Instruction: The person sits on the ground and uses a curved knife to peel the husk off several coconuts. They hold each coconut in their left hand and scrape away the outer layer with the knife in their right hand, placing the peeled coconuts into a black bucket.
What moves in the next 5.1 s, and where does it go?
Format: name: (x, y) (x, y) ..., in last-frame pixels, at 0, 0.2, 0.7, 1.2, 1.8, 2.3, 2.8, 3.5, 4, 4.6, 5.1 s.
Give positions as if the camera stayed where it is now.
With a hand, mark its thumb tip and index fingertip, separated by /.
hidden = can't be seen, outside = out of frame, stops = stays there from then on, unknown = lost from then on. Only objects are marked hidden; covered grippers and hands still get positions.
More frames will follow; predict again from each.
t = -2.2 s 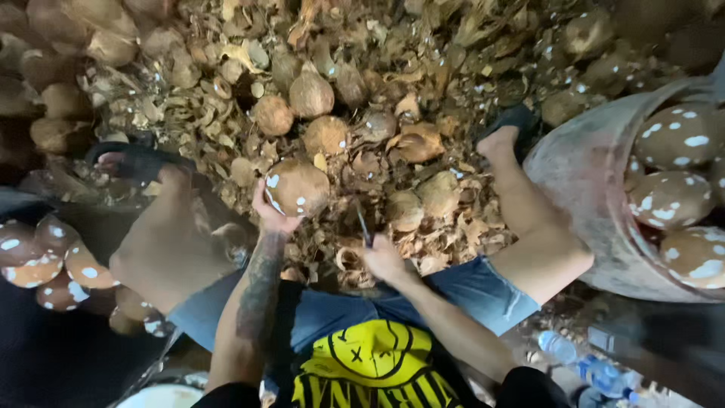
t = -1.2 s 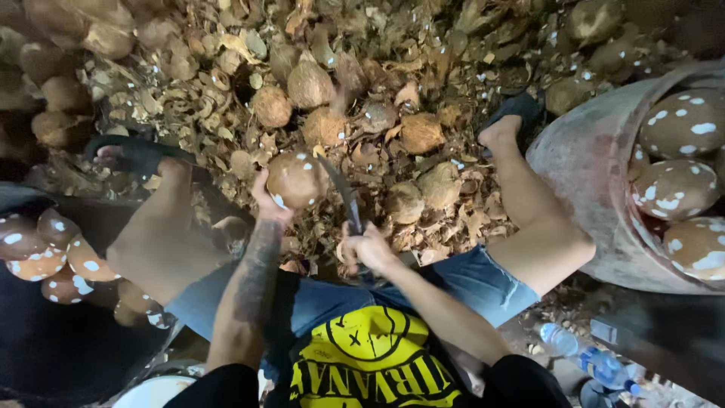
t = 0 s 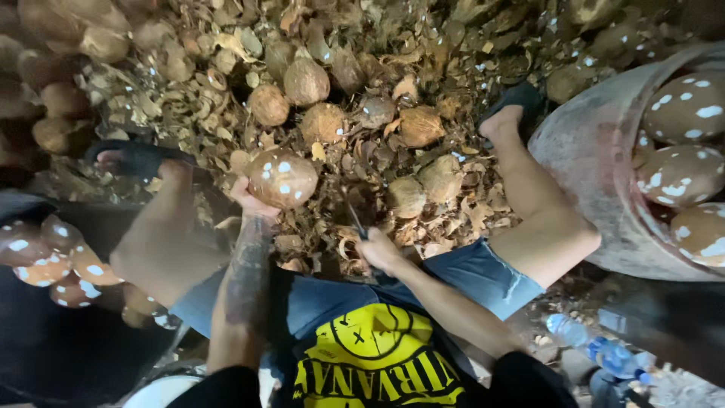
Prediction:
curved knife: (355, 218) (361, 206) (343, 202) (331, 205) (335, 194) (354, 197) (353, 197) (349, 223) (330, 228) (343, 203) (339, 233)
peeled coconut with white spots: (282, 179) (275, 181) (287, 174) (295, 179) (297, 176) (302, 181) (294, 178) (298, 185) (300, 184) (295, 181) (304, 192)
left hand: (234, 171)/(267, 146) (230, 169)/(265, 156) (255, 163)/(281, 162) (281, 162)/(295, 171) (275, 160)/(293, 164) (283, 161)/(295, 175) (255, 163)/(278, 154) (279, 163)/(298, 163) (287, 165)/(302, 165) (276, 167)/(293, 162) (284, 160)/(309, 168)
right hand: (354, 257)/(359, 261) (355, 239)/(357, 247) (360, 244)/(368, 241) (353, 239)/(364, 230) (357, 241)/(358, 235) (353, 229)/(359, 228) (366, 231)/(374, 225) (356, 252)/(359, 230) (365, 257)/(359, 230) (359, 236)/(363, 227) (366, 262)/(369, 235)

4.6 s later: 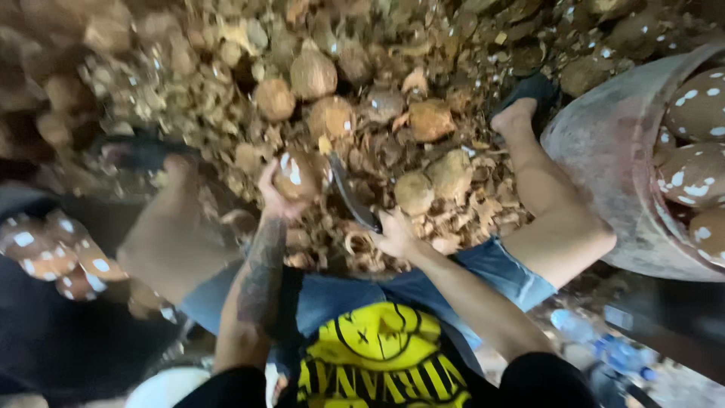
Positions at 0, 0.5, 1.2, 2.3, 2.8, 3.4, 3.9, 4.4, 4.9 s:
curved knife: (349, 198) (345, 229) (365, 199) (340, 209) (344, 203) (354, 198) (393, 182) (353, 191) (367, 178)
peeled coconut with white spots: (300, 176) (310, 188) (305, 183) (305, 175) (303, 178) (307, 186) (315, 186) (309, 174) (304, 169)
left hand: (282, 162)/(299, 156) (290, 155)/(315, 162) (284, 167)/(298, 169) (279, 168)/(294, 168) (273, 169)/(298, 167) (283, 165)/(298, 168) (280, 163)/(301, 178) (283, 162)/(313, 167) (276, 159)/(306, 159)
right hand: (366, 232)/(370, 222) (373, 258)/(376, 231) (379, 238)/(388, 233) (361, 255)/(369, 244) (365, 238)/(369, 233) (372, 246)/(378, 242) (377, 224)/(375, 228) (373, 229)/(375, 214) (377, 216)/(381, 201)

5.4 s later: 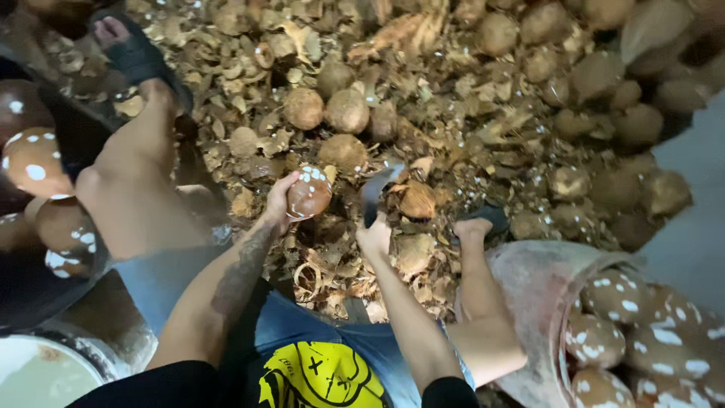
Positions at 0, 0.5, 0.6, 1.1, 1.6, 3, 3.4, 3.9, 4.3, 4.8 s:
curved knife: (372, 192) (382, 179) (384, 180) (387, 189) (387, 189) (387, 189) (387, 189) (390, 179) (394, 180) (412, 193)
peeled coconut with white spots: (306, 192) (301, 174) (293, 159) outside outside hidden hidden hidden hidden hidden
brown fibrous coconut: (302, 109) (302, 109) (302, 109) (302, 109) (302, 109) (302, 109) (302, 109) (305, 113) (300, 122) (304, 140)
left hand: (302, 167)/(304, 179) (303, 161)/(304, 160) (277, 140)/(297, 147) outside outside (6, 8)/(123, 43) (279, 102)/(293, 130) (323, 127)/(302, 96) (319, 139)/(306, 99) (292, 117)/(301, 105)
right hand: (362, 223)/(375, 220) (370, 194)/(387, 195) (368, 191)/(389, 181) (18, 131)/(29, 104) outside (367, 97)/(365, 102) (400, 221)/(399, 214) (368, 231)/(374, 226) (366, 223)/(373, 225) (374, 233)/(374, 235)

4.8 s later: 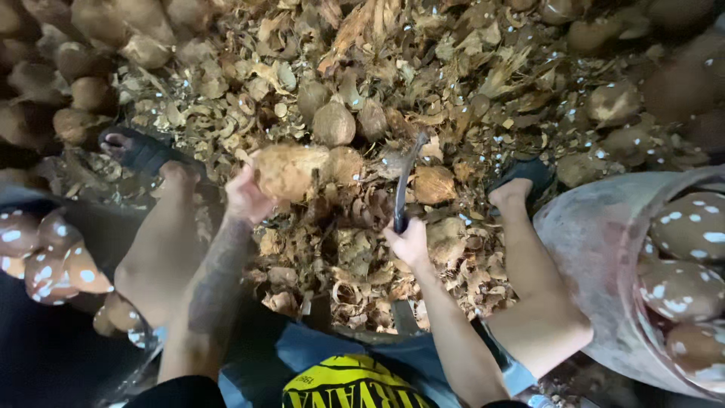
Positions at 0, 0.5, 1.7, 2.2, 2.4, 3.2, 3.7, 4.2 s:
curved knife: (402, 187) (341, 252) (399, 238) (450, 216) (460, 217) (365, 220) (352, 228) (372, 282)
brown fibrous coconut: (285, 172) (308, 225) (347, 265) (335, 235) (324, 229) (312, 214) (307, 205) (308, 220)
left hand: (256, 161)/(267, 144) (295, 206)/(310, 213) (356, 273)/(357, 253) (327, 228)/(338, 219) (317, 223)/(331, 210) (290, 205)/(307, 198) (276, 202)/(299, 195) (286, 207)/(308, 205)
right hand: (387, 236)/(387, 238) (356, 293)/(358, 287) (362, 267)/(368, 258) (407, 227)/(422, 227) (421, 221)/(439, 224) (346, 228)/(358, 232) (342, 252)/(353, 243) (349, 296)/(350, 299)

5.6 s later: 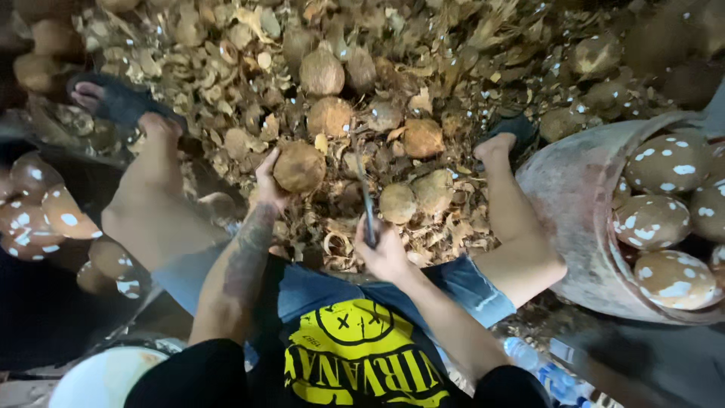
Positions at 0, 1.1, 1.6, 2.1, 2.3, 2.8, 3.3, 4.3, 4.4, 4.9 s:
curved knife: (366, 199) (339, 212) (360, 202) (369, 208) (382, 180) (374, 212) (334, 213) (329, 208) (337, 211) (328, 207)
brown fibrous coconut: (298, 167) (313, 172) (313, 176) (304, 173) (299, 176) (300, 178) (300, 183) (309, 179) (307, 181) (303, 183)
left hand: (277, 148)/(295, 148) (302, 155)/(314, 156) (297, 158)/(317, 160) (276, 160)/(301, 153) (286, 155)/(305, 157) (276, 150)/(305, 153) (290, 158)/(303, 160) (303, 166)/(307, 157) (308, 168)/(309, 157) (301, 166)/(310, 158)
right hand: (355, 249)/(356, 250) (338, 261)/(341, 262) (356, 245)/(361, 255) (363, 246)/(365, 249) (364, 233)/(365, 240) (368, 235)/(366, 245) (333, 257)/(340, 256) (338, 249)/(339, 243) (341, 258)/(345, 252) (337, 247)/(340, 245)

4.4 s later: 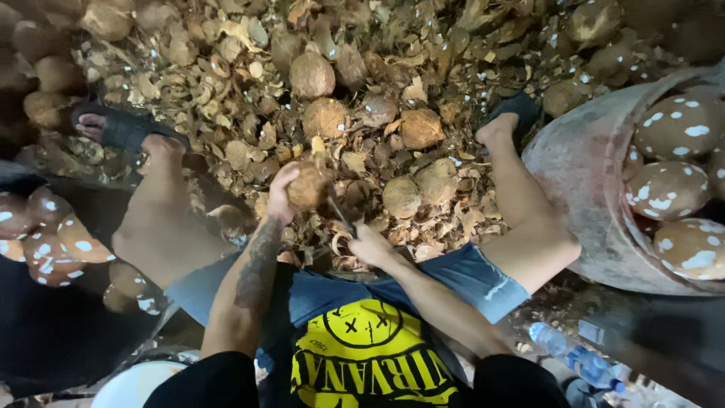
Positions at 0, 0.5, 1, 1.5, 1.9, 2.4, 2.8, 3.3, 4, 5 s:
curved knife: (339, 212) (331, 209) (357, 241) (367, 192) (376, 213) (346, 214) (361, 239) (381, 196) (344, 216) (340, 215)
left hand: (305, 173)/(306, 162) (297, 171)/(307, 162) (293, 168)/(308, 170) (293, 170)/(309, 171) (288, 166)/(304, 165) (295, 167)/(310, 171) (299, 170)/(313, 176) (295, 170)/(303, 177) (292, 172)/(302, 160) (292, 166)/(304, 164)
right hand: (347, 259)/(351, 252) (342, 248)/(346, 246) (346, 275)/(347, 244) (359, 255)/(356, 246) (371, 252)/(374, 250) (345, 247)/(355, 247) (348, 248)/(350, 243) (368, 261)/(372, 257) (336, 273)/(342, 293) (347, 258)/(350, 255)

